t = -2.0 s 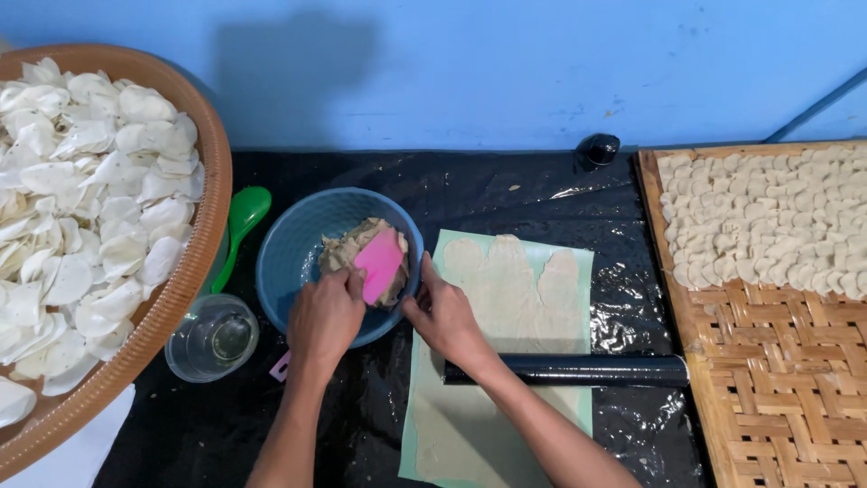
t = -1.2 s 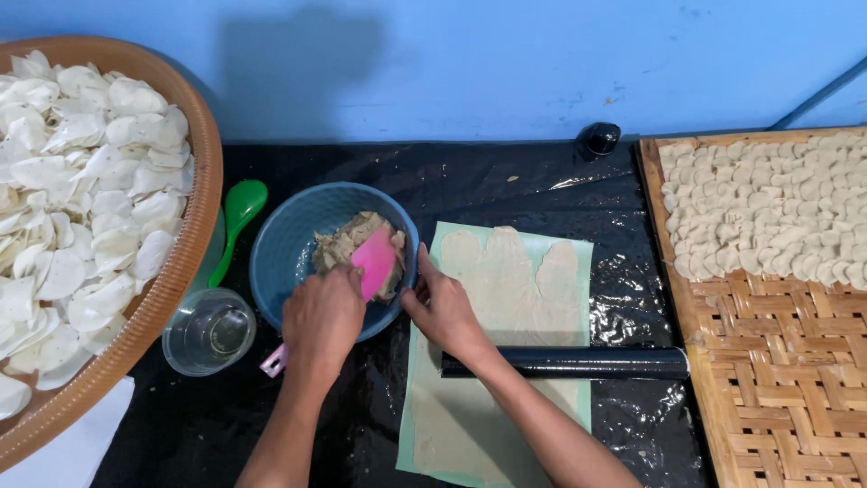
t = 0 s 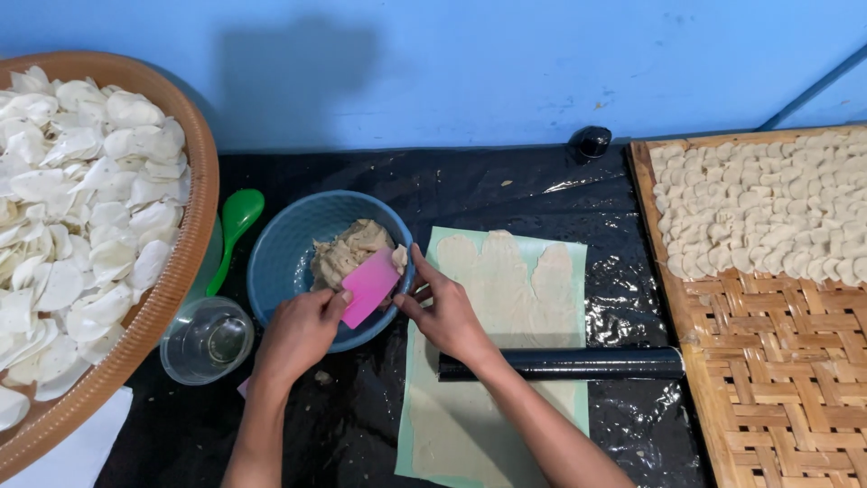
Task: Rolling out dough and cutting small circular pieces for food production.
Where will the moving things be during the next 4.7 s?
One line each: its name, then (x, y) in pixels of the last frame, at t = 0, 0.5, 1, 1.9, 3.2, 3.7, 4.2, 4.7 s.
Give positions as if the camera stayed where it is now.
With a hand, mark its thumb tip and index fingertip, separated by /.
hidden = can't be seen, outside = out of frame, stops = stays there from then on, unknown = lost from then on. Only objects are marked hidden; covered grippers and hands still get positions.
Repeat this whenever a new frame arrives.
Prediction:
pink spatula: (351, 300) (369, 299) (472, 280) (488, 271) (384, 252) (299, 278) stops
black rolling pin: (561, 365) (561, 365) (561, 365) (570, 353) (565, 362) (551, 313) (537, 242) (537, 272)
small dab of dough: (400, 256) (415, 253) (514, 235) (538, 253) (528, 254) stops
left hand: (347, 293)/(338, 307) (363, 296)/(358, 301) (467, 289)/(459, 289) (470, 304)/(485, 266) (387, 300)/(402, 243) (511, 333)/(526, 292) (505, 269)/(508, 223) (499, 310)/(501, 265)
right hand: (397, 299)/(413, 243) (431, 312)/(448, 260) (602, 324)/(617, 298) (590, 325)/(599, 305) (571, 382)/(583, 325) (568, 336)/(571, 292) (559, 238)/(574, 202) (558, 305)/(579, 259)

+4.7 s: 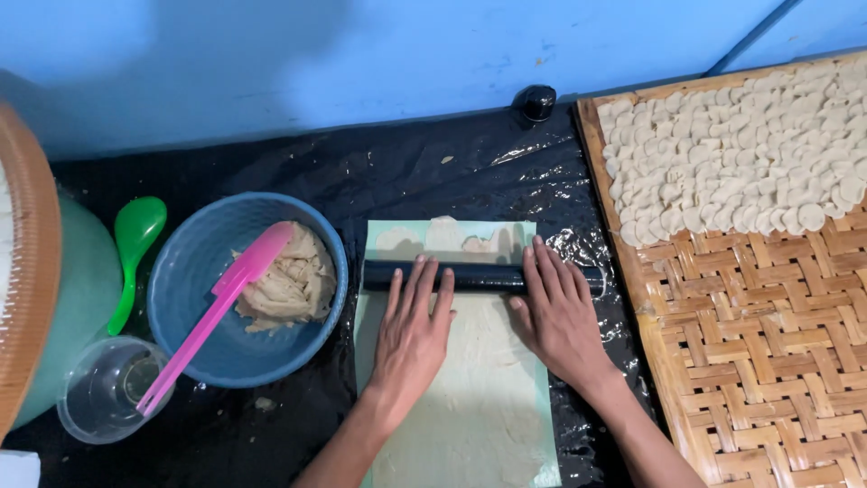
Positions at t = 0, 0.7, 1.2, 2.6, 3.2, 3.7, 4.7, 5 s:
black rolling pin: (482, 278) (480, 239) (478, 222) (479, 242) (480, 241) (478, 226) (483, 276) (491, 304)
left hand: (452, 311)/(449, 264) (457, 257)/(459, 219) (471, 224)/(461, 188) (470, 243)/(446, 201) (471, 236)/(447, 192) (465, 251)/(455, 210) (462, 291)/(436, 240) (461, 347)/(444, 292)
right hand: (514, 299)/(532, 248) (518, 211)/(525, 181) (522, 165)/(535, 145) (514, 209)/(525, 175) (513, 207)/(526, 172) (520, 168)/(535, 150) (521, 275)/(540, 227) (533, 333)/(547, 285)

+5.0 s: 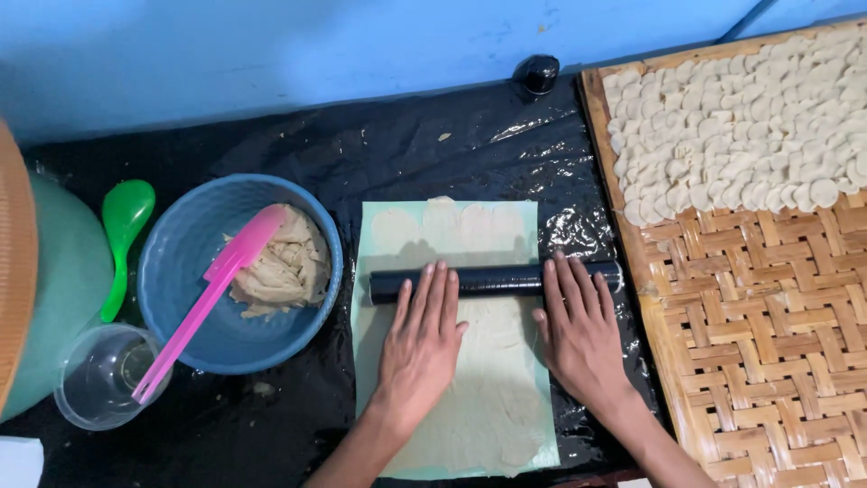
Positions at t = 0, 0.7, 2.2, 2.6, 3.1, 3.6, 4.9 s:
black rolling pin: (496, 281) (490, 282) (489, 238) (484, 241) (485, 293) (488, 267) (492, 343)
green sheet with flattened dough: (462, 335) (462, 335) (462, 273) (457, 263) stops
left hand: (466, 323)/(448, 269) (462, 265)/(441, 217) (468, 262)/(459, 228) (457, 209)/(436, 167) (461, 312)/(438, 257) (462, 262)/(438, 219) (471, 370)/(449, 313)
right hand: (538, 310)/(553, 262) (538, 260)/(554, 215) (550, 160)/(555, 155) (536, 186)/(571, 144) (544, 296)/(575, 251) (545, 261)/(566, 217) (546, 382)/(573, 336)

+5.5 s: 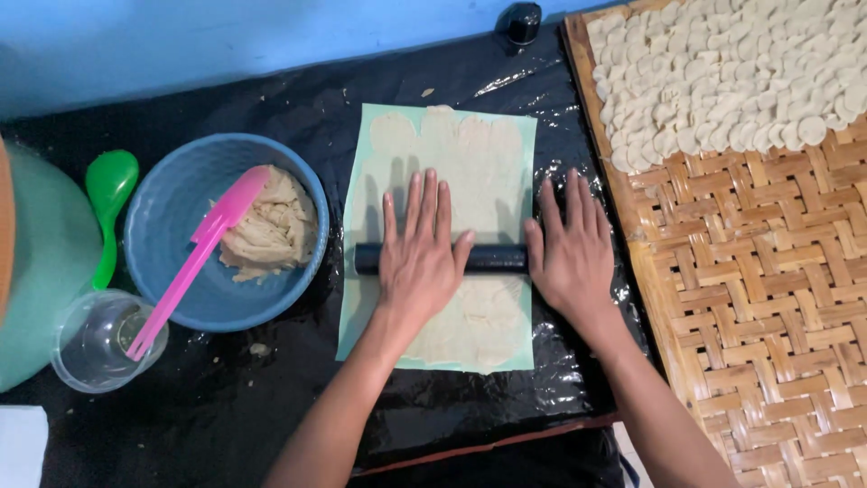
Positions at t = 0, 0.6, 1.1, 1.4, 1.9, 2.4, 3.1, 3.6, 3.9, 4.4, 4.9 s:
black rolling pin: (482, 259) (488, 335) (439, 229) (373, 209) (362, 171) stops
green sheet with flattened dough: (454, 229) (454, 229) (456, 247) (467, 251) (529, 278) (527, 288) stops
small black round cutter: (520, 23) (520, 23) (520, 23) (520, 23) (520, 23) (520, 23) (447, 173) (404, 202) (414, 194) (422, 193) (455, 209)
left hand: (470, 233)/(440, 182) (459, 350)/(448, 310) (425, 296)/(390, 262) (379, 266)/(349, 236) (396, 205)/(380, 166) (415, 185)/(418, 179) (414, 179)/(417, 171) stops
right hand: (532, 222)/(551, 180) (542, 397)/(556, 370) (561, 347)/(547, 339) (575, 346)/(569, 335) (669, 357)/(662, 349) (560, 96)/(584, 62) (471, 181)/(503, 166) (436, 217)/(452, 183) (439, 201)/(462, 190) (443, 209)/(464, 189) (485, 227)/(499, 185)

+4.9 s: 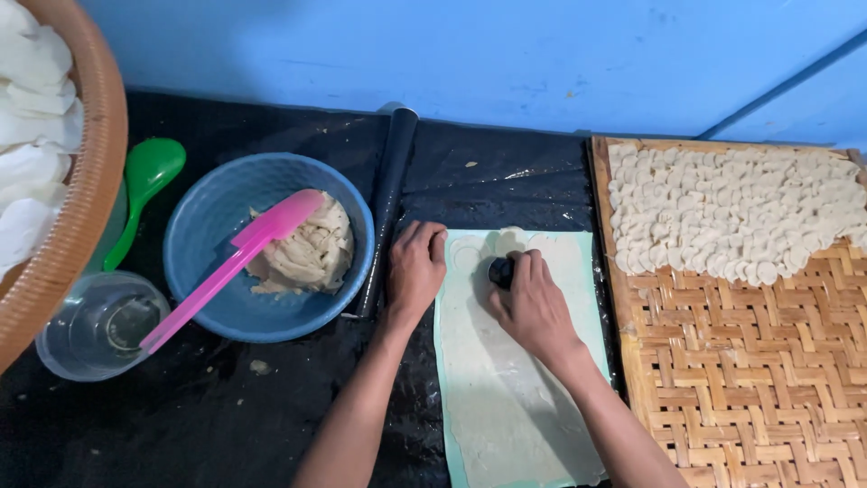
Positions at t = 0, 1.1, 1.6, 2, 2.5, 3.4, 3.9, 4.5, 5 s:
small black round cutter: (501, 271) (490, 264) (532, 262) (523, 248) (508, 240) (553, 268) (529, 271) stops
right hand: (494, 290)/(513, 256) (478, 268)/(505, 258) (521, 274)/(546, 251) (509, 262)/(533, 242) (496, 243)/(523, 241) (547, 285)/(563, 253) (517, 284)/(541, 257) (506, 281)/(529, 264) (515, 280)/(539, 261)

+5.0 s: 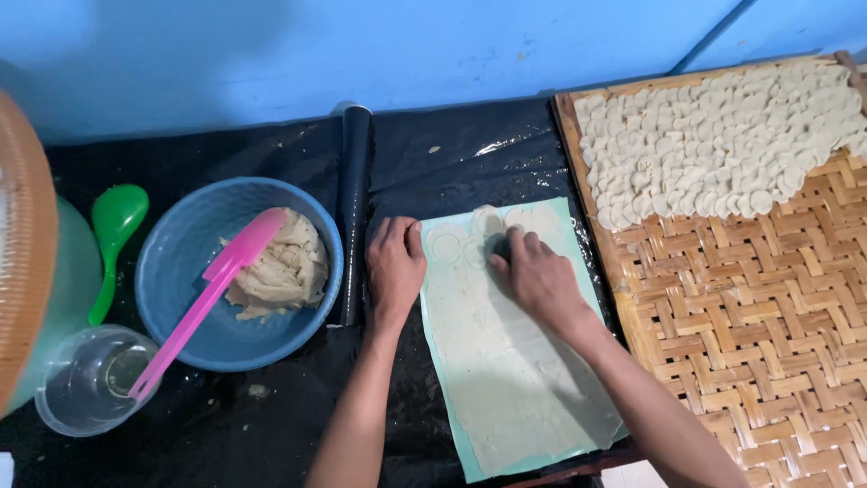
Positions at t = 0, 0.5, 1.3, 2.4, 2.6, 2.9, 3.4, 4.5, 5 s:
small black round cutter: (500, 247) (529, 226) (519, 222) (536, 214) (532, 215) (533, 215) (521, 245) (577, 249) (547, 249)
right hand: (496, 258)/(519, 235) (520, 237)/(543, 210) (508, 230)/(531, 218) (522, 223)/(551, 214) (522, 220)/(548, 213) (524, 220)/(548, 215) (509, 257)/(533, 234) (569, 250)/(595, 233) (534, 259)/(560, 244)

